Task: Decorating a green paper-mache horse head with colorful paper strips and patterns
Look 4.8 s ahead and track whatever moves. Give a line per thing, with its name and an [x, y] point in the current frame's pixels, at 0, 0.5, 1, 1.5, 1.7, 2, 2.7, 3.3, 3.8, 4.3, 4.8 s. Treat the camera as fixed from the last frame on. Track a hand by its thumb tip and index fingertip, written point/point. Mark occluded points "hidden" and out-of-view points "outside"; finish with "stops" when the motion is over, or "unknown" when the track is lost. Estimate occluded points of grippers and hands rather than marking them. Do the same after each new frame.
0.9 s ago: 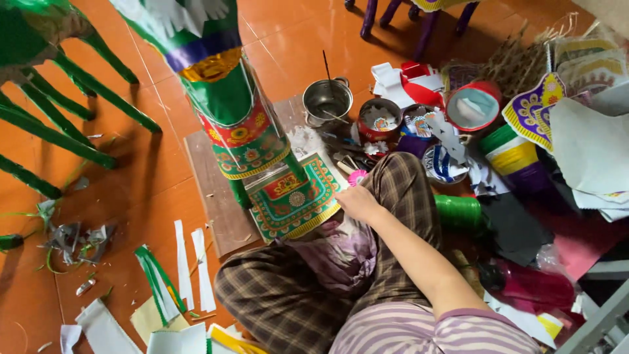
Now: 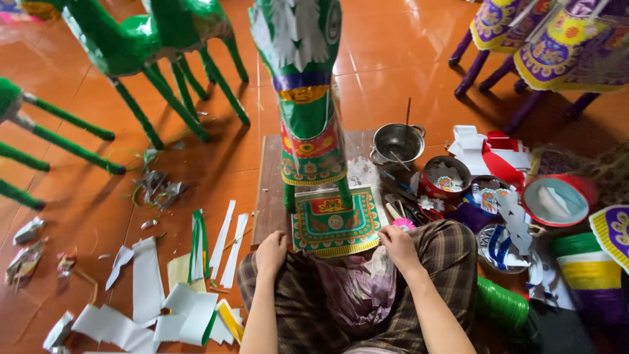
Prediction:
decorated green paper-mache horse: [309, 108] [309, 108] [309, 108] [312, 140] [319, 138] [338, 135] [305, 58] [308, 57] [308, 65] [322, 64] [322, 64]
left hand: [285, 238]/[283, 236] [282, 237]/[282, 235] [285, 231]/[282, 225] [290, 212]/[274, 199] [295, 208]/[283, 196] [295, 199]/[283, 191] [299, 196]/[294, 189] [295, 182]/[294, 178] [295, 186]/[294, 182] [299, 191]/[297, 186] [294, 207]/[293, 203]
right hand: [378, 237]/[376, 234] [383, 206]/[379, 204] [363, 192]/[369, 200] [348, 205]/[348, 182] [345, 209]/[343, 194] [380, 219]/[378, 216] [288, 87]/[294, 83] [266, 70]/[274, 61] [269, 86]/[280, 78] [355, 177]/[356, 177] [564, 279]/[562, 297]

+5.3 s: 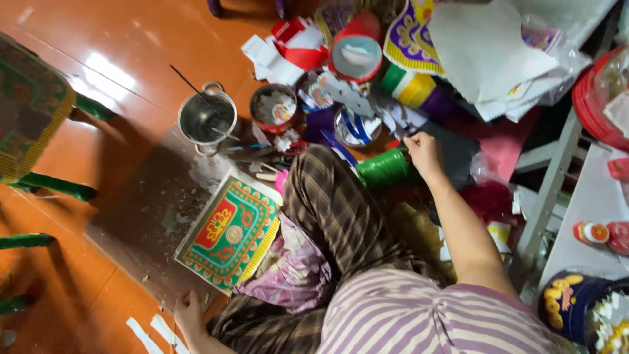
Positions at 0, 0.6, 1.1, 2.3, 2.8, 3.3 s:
green ribbon spool: [385, 169] [382, 166] [404, 185] [397, 168] stops
white-backed paper sheet: [521, 93] [521, 93] [521, 93] [521, 93] [542, 73] hidden
right hand: [406, 138]/[409, 143] [391, 161]/[399, 149] [395, 169]/[394, 160] [532, 104]/[541, 99] [543, 81]/[537, 83] unknown

